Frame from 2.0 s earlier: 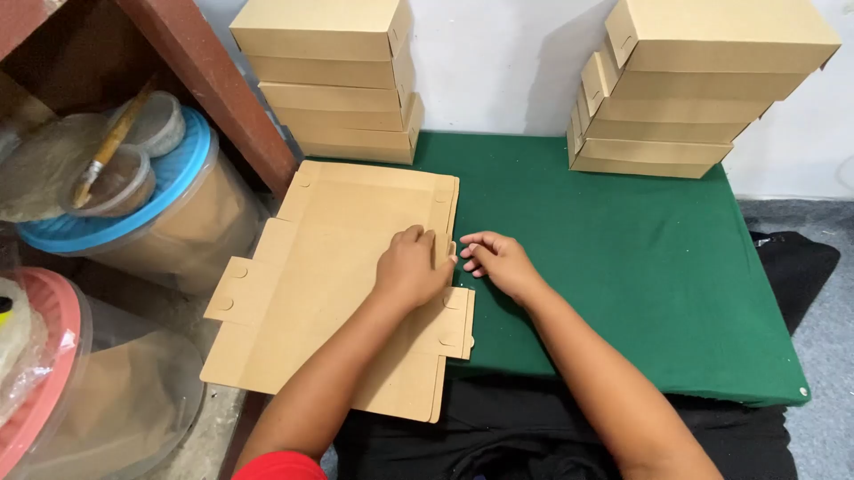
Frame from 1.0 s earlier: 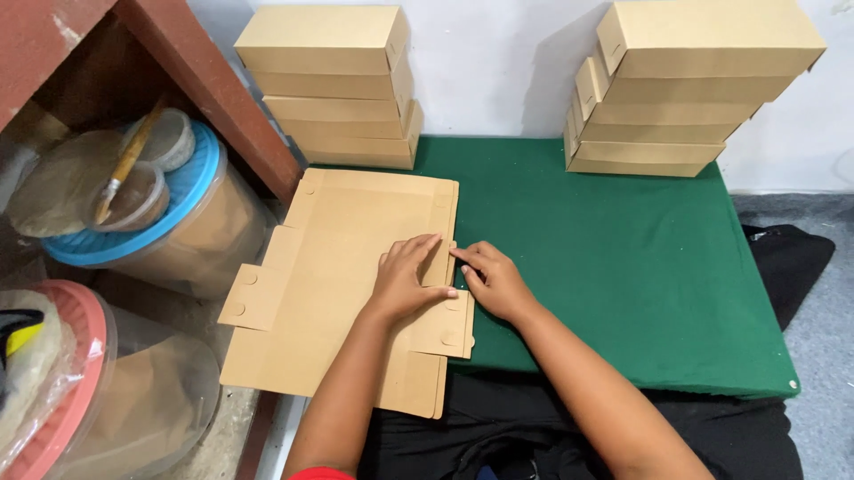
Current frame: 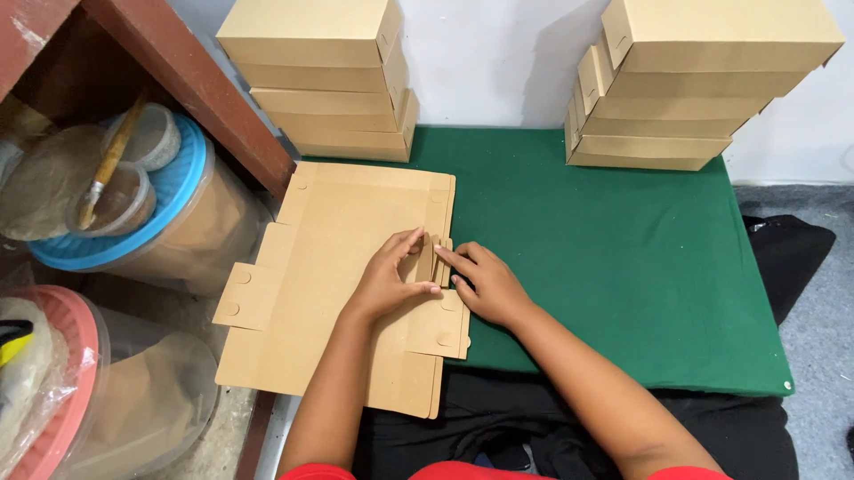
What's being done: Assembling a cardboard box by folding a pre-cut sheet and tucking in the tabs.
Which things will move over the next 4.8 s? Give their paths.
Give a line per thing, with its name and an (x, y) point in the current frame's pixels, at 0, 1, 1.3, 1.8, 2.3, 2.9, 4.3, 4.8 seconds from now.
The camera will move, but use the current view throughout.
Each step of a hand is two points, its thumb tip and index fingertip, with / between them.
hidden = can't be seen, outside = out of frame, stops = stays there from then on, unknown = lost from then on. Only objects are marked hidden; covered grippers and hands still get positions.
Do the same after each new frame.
pre-cut brown cardboard box sheet: (347, 283) (404, 282) (444, 282) (479, 269) (506, 253) (509, 241) (510, 220) (507, 215)
left hand: (439, 295)/(425, 227) (486, 274)/(497, 234) (492, 276)/(486, 235) (396, 263)/(374, 235) (418, 234)/(412, 216) (492, 311)/(483, 256) (455, 264)/(452, 256) (483, 259)/(482, 230)
right hand: (457, 279)/(438, 250) (482, 266)/(470, 254) (562, 211)/(531, 218) (574, 224)/(567, 194) (599, 211)/(591, 179) (515, 318)/(507, 271) (530, 250)/(551, 259) (545, 245)/(548, 235)

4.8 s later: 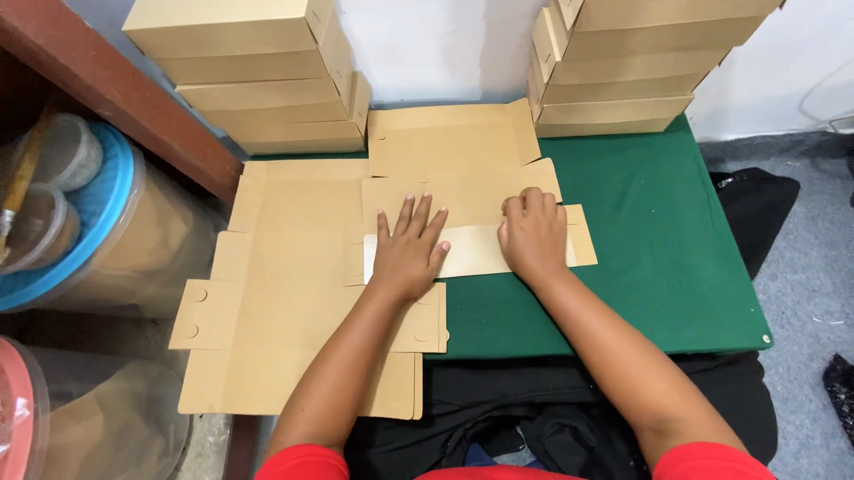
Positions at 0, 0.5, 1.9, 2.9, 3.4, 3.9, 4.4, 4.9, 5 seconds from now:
left hand: (445, 241)/(443, 211) (445, 239)/(446, 209) (421, 231)/(408, 201) (420, 230)/(411, 200) (425, 230)/(413, 200) (426, 232)/(423, 203) (477, 233)/(474, 204) (413, 225)/(407, 198) (438, 228)/(420, 195)
right hand: (508, 221)/(511, 210) (495, 209)/(496, 210) (439, 232)/(437, 202) (440, 234)/(444, 200) (505, 224)/(526, 186) (476, 233)/(478, 199) (485, 236)/(492, 201) (531, 235)/(543, 201) (521, 233)/(538, 199)

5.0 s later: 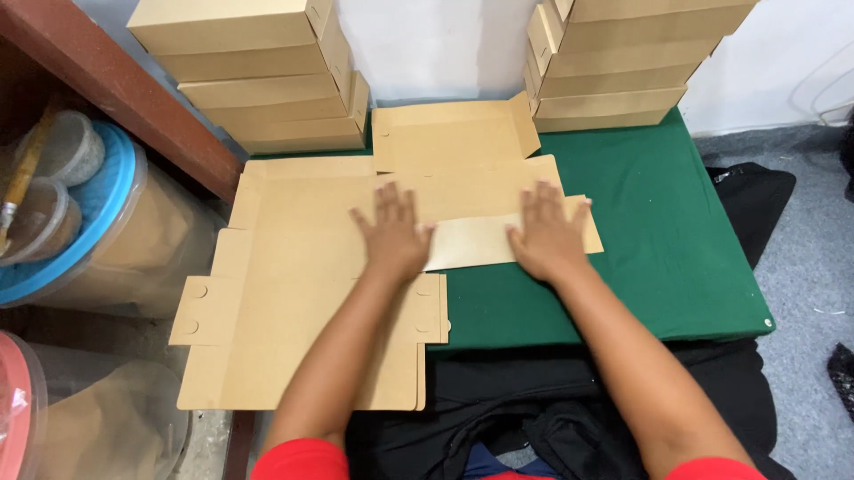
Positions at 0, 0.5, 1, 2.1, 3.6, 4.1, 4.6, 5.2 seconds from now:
pre-cut brown cardboard box sheet: (464, 187) (457, 184) (450, 187) (465, 187) (472, 217) stops
left hand: (430, 224)/(411, 194) (408, 215)/(402, 190) (412, 225)/(408, 197) (467, 238)/(470, 209) (426, 213)/(409, 218) (435, 216)/(429, 192) stops
right hand: (511, 227)/(526, 193) (517, 223)/(527, 192) (508, 224)/(514, 194) (484, 236)/(490, 205) (502, 209)/(515, 218) (502, 220)/(515, 199) (447, 221)/(442, 203) (557, 211)/(569, 185)

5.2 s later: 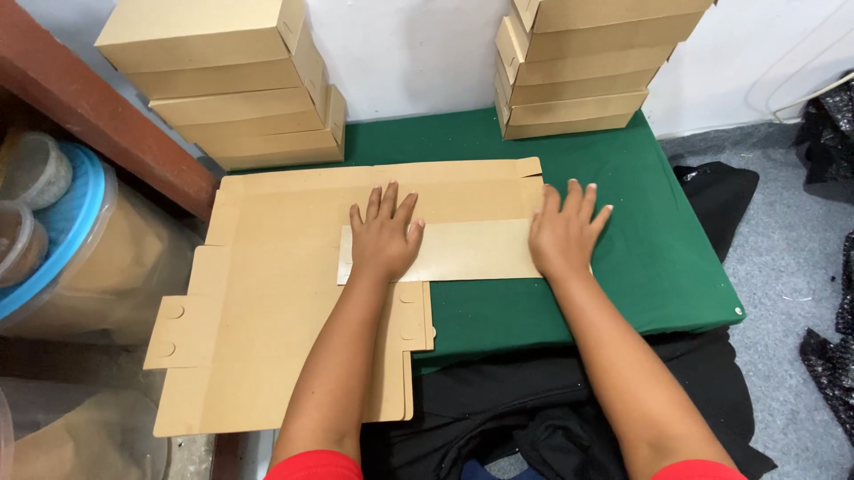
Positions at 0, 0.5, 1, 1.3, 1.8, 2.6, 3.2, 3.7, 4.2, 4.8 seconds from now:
left hand: (421, 221)/(413, 199) (420, 221)/(416, 199) (428, 221)/(417, 198) (464, 235)/(458, 205) (441, 240)/(420, 208) (452, 240)/(435, 208) (404, 232)/(381, 203) (415, 238)/(401, 211) (479, 267)/(468, 233) (472, 250)/(466, 223)
right hand: (541, 215)/(551, 190) (457, 226)/(454, 195) (496, 219)/(516, 192) (457, 244)/(472, 205) (489, 240)/(513, 199) (471, 245)/(490, 205) (521, 233)/(549, 198) (513, 237)/(525, 203) (476, 248)/(490, 216) (475, 247)/(490, 214)

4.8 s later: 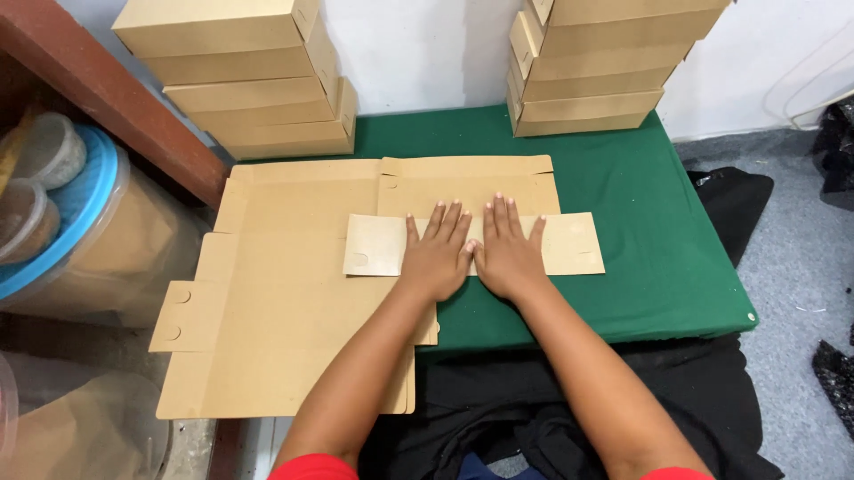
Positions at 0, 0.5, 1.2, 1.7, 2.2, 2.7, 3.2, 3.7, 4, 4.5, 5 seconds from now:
pre-cut brown cardboard box sheet: (471, 216) (462, 214) (464, 213) (469, 211) (479, 224) (481, 236) (475, 217) (452, 214) (456, 221) (452, 233) (447, 225)
left hand: (472, 244)/(466, 217) (411, 223)/(383, 194) (415, 224)/(392, 195) (461, 248)/(450, 213) (444, 239)/(429, 213) (455, 250)/(436, 212) (428, 220)/(404, 196) (382, 211)/(373, 182) (386, 215)/(387, 190) (386, 213)/(390, 208) (398, 212)/(384, 205)
right hand: (475, 241)/(490, 208) (510, 226)/(544, 196) (514, 228)/(545, 195) (471, 241)/(478, 208) (498, 237)/(500, 229) (542, 205)/(545, 196) (554, 201)/(548, 198) (536, 209)/(524, 202) (529, 221)/(519, 207) (525, 244)/(521, 240) (495, 266)/(498, 275)

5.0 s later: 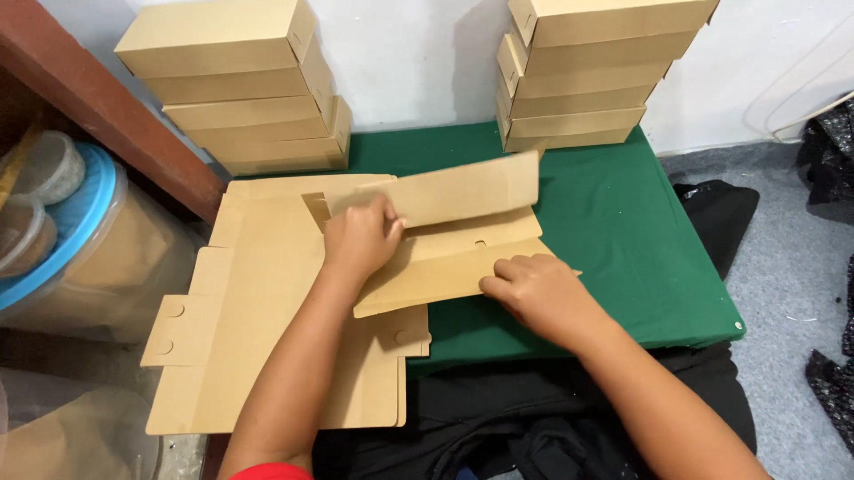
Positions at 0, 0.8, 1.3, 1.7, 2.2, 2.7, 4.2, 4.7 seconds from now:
pre-cut brown cardboard box sheet: (447, 240) (458, 227) (453, 221) (452, 215) (447, 219) (433, 224) (453, 210) (453, 209)
left hand: (400, 227)/(386, 220) (417, 212)/(410, 168) (420, 200)/(402, 176) (446, 290)/(437, 291) (447, 294)/(439, 298) (451, 300)/(446, 308) (435, 261)/(436, 235) (431, 261)/(435, 234)
right hand: (493, 280)/(496, 289) (498, 303)/(500, 305) (488, 312)/(503, 304) (487, 296)/(516, 282) (493, 294)/(521, 290) (493, 291)/(521, 282) (502, 243)/(510, 215) (495, 235)/(490, 205)

